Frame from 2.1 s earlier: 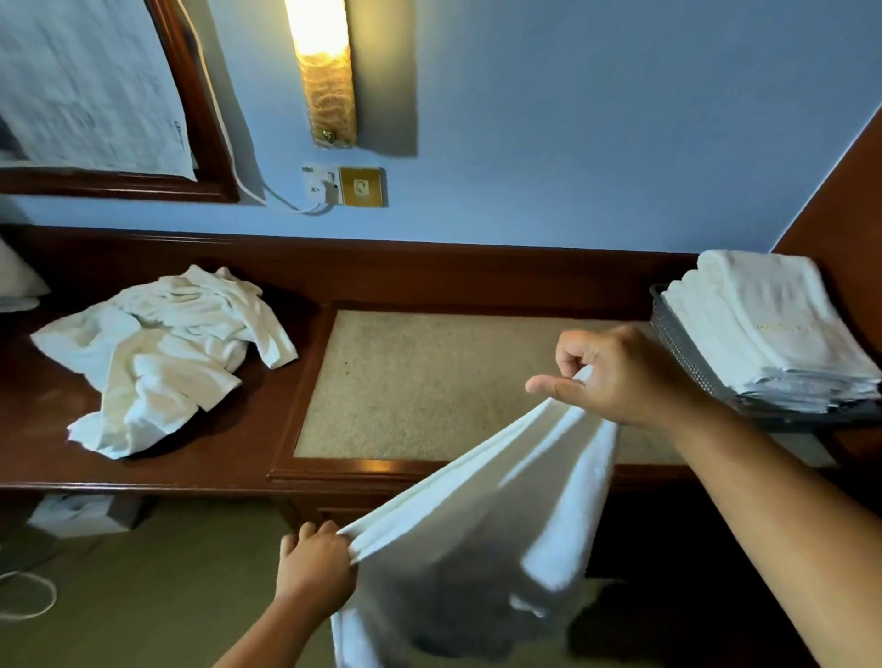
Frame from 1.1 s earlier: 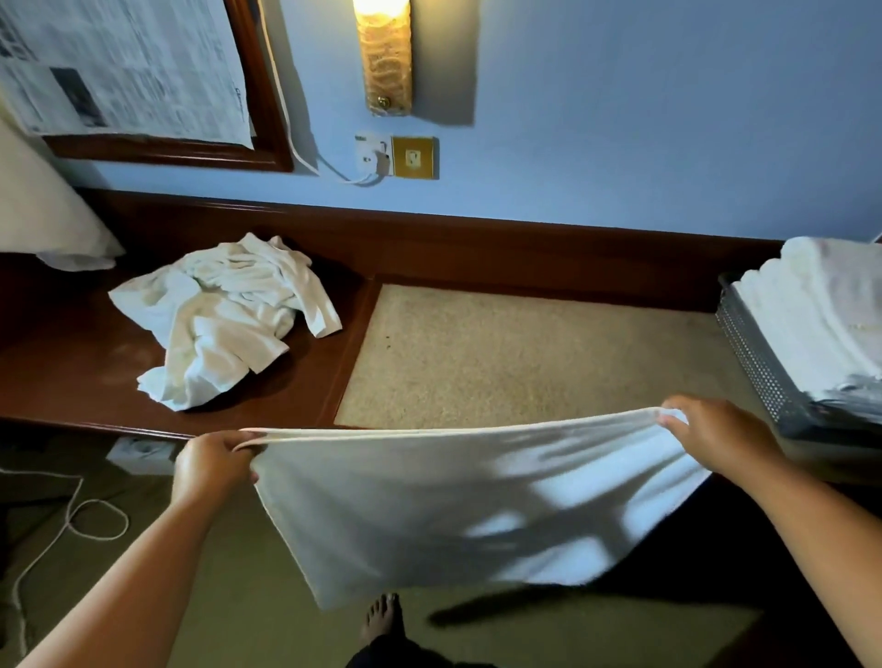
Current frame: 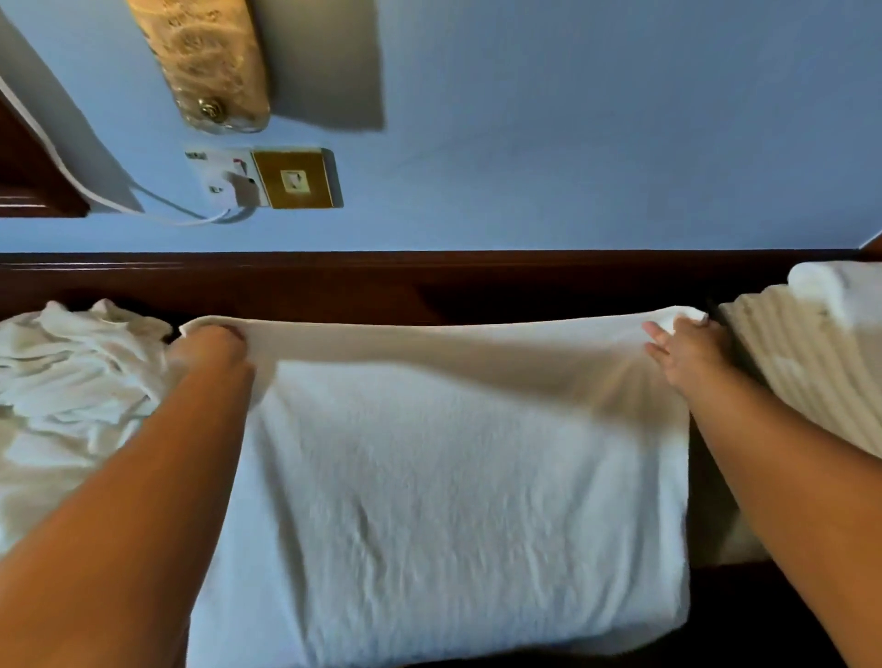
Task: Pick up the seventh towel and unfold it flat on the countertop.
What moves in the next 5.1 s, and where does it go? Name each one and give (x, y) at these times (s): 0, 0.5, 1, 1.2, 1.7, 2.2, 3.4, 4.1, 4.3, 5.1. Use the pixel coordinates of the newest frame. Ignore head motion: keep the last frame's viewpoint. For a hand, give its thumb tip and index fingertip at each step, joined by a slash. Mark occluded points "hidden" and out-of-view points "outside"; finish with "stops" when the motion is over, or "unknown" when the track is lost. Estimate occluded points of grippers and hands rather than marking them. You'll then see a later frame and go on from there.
white hotel towel with gold lettering: (455, 482) (457, 470) (458, 461) (446, 456) (435, 440) (472, 446) (464, 428) (474, 439) (482, 441) (487, 436)

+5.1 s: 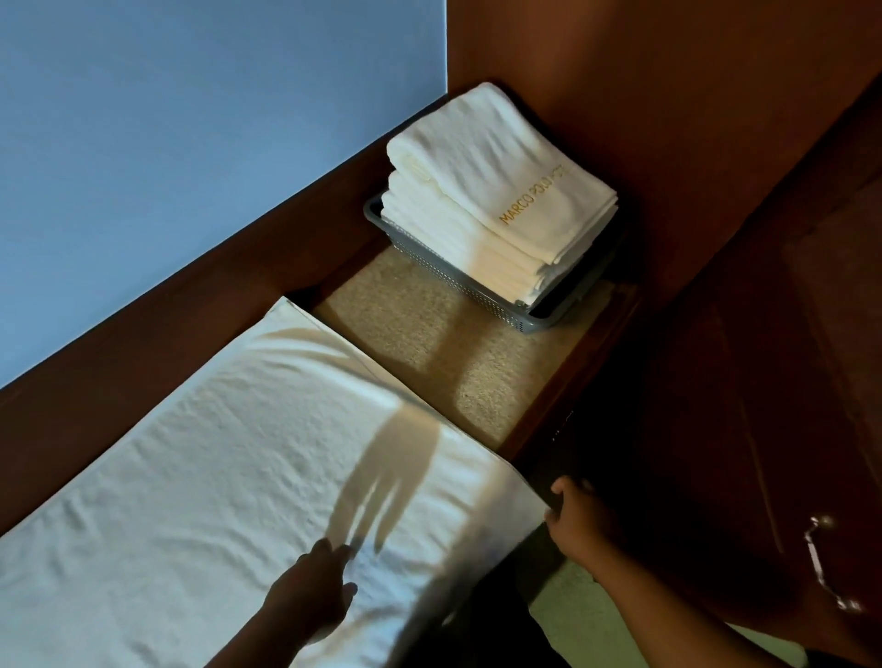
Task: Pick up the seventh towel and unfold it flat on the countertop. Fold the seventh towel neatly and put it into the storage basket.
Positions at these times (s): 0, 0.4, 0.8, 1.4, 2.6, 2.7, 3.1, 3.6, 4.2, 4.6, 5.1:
white hotel towel with gold lettering: (255, 510) (214, 539) (214, 546) (254, 516) (257, 558) (257, 558) (257, 558) (244, 572) (225, 577) (201, 540) (259, 478)
left hand: (362, 575)/(358, 540) (368, 550)/(361, 519) (290, 480)/(276, 458) (257, 396)/(250, 388) outside/(259, 646) outside outside outside outside outside outside
right hand: (547, 509)/(551, 489) (473, 465)/(468, 448) (387, 394)/(385, 385) (304, 292)/(313, 300) (412, 475)/(401, 466) (396, 512)/(381, 500) outside outside outside outside (176, 600)/(157, 619)

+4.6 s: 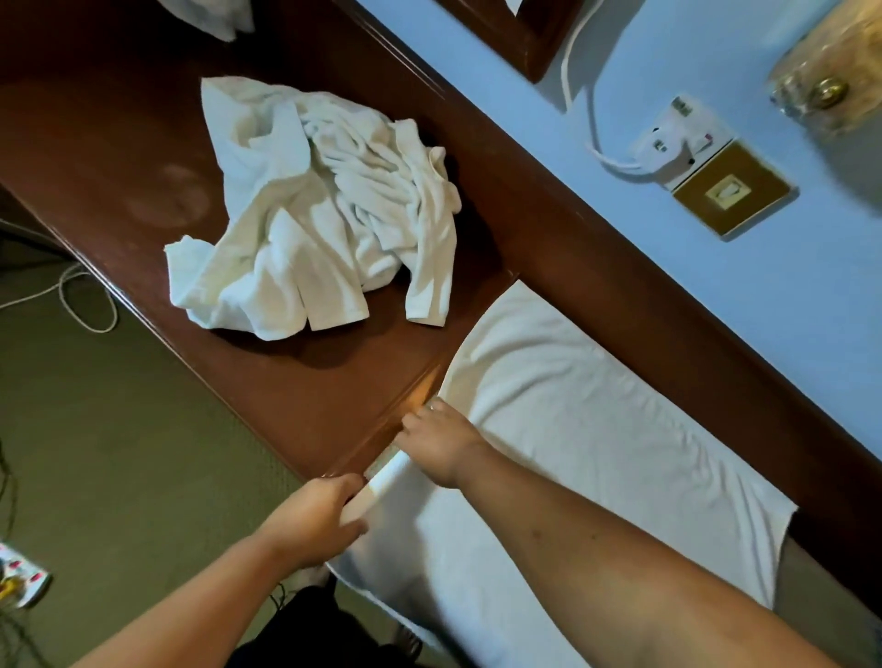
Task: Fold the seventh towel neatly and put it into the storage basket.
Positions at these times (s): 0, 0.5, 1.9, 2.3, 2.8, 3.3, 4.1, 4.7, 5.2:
white hotel towel with gold lettering: (593, 475) (616, 497) (595, 580) (595, 575) (593, 552) stops
left hand: (365, 524)/(356, 510) (447, 612)/(481, 563) outside outside (460, 628)/(479, 574) (513, 565)/(534, 522) (602, 408)/(601, 370) (607, 435)/(627, 408) (525, 585)/(533, 561)
right hand: (422, 441)/(409, 440) (592, 495)/(570, 476) outside outside outside (568, 610)/(582, 563) (635, 418)/(662, 413) (646, 440)/(676, 422) (593, 638)/(607, 601)

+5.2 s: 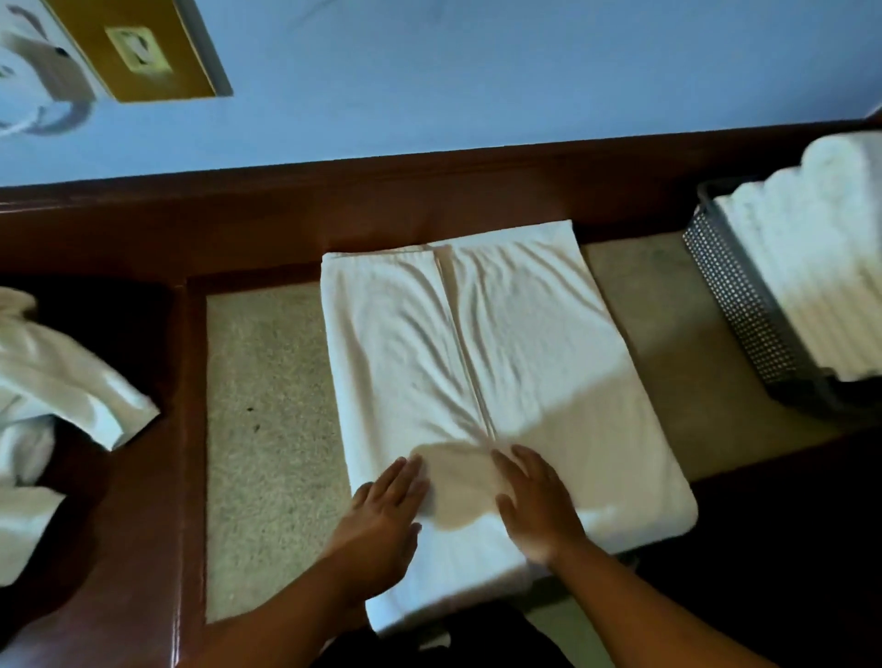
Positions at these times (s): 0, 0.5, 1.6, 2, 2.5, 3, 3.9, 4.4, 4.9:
white hotel towel with gold lettering: (482, 406) (482, 406) (472, 417) (442, 423) (436, 417) (431, 424) (431, 424) (437, 436) (423, 417)
left hand: (413, 538)/(417, 500) (471, 548)/(477, 507) (472, 598)/(481, 577) outside outside (437, 589)/(436, 563) (428, 456)/(427, 391) (393, 274)/(393, 272) (342, 266)/(337, 283)
right hand: (502, 498)/(496, 454) (577, 572)/(577, 516) (645, 529)/(636, 494) (443, 667)/(437, 587) outside/(491, 631) (559, 601)/(546, 553) (530, 389)/(529, 359) (493, 316)/(499, 282) (461, 317)/(446, 275)

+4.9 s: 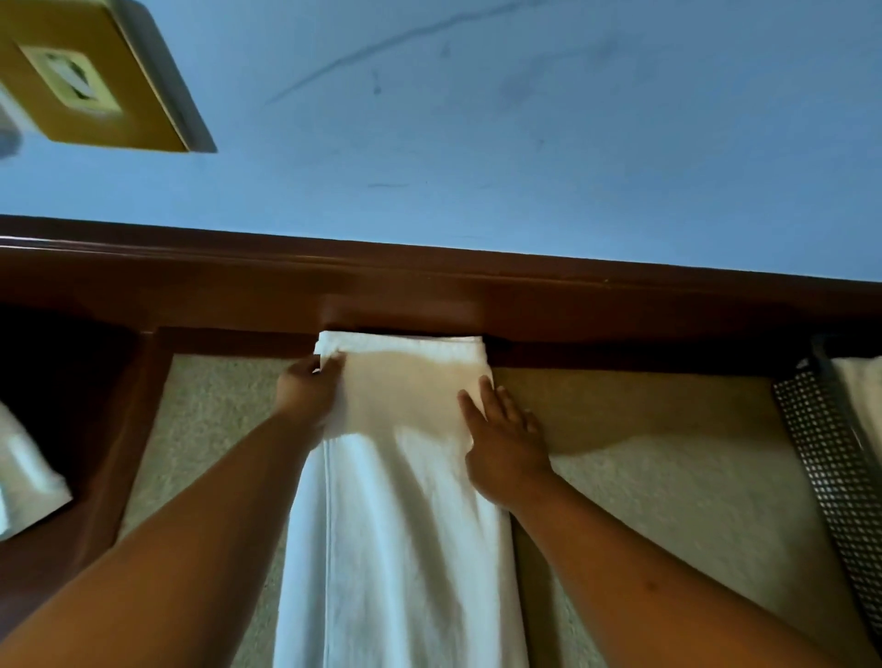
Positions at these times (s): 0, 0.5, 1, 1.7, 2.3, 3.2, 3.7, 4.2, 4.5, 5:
white hotel towel with gold lettering: (407, 523) (395, 540) (399, 546) (408, 536) (401, 635) outside outside outside (401, 625) (404, 537)
left hand: (341, 350)/(333, 363) (329, 566)/(312, 589) outside outside outside outside outside outside (271, 640)/(286, 607) (325, 421)/(323, 439)
right hand: (474, 446)/(465, 386) outside/(443, 588) outside outside outside outside outside outside (562, 573)/(556, 568) (491, 407)/(500, 406)

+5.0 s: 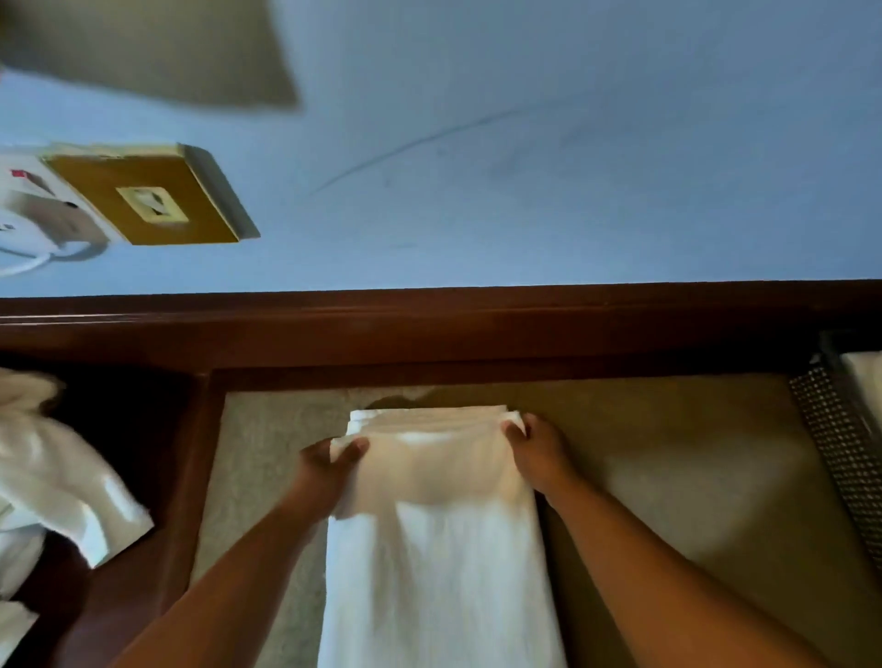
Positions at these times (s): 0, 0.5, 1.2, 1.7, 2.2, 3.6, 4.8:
white hotel towel with gold lettering: (438, 544) (438, 541) (423, 529) (419, 548) (415, 570) (415, 590) outside
left hand: (362, 445)/(362, 461) (382, 424)/(353, 421) outside/(303, 652) outside outside (326, 470)/(284, 452) outside
right hand: (507, 422)/(515, 420) (483, 420)/(510, 419) outside/(569, 644) outside/(522, 650) outside (501, 454)/(529, 427) outside

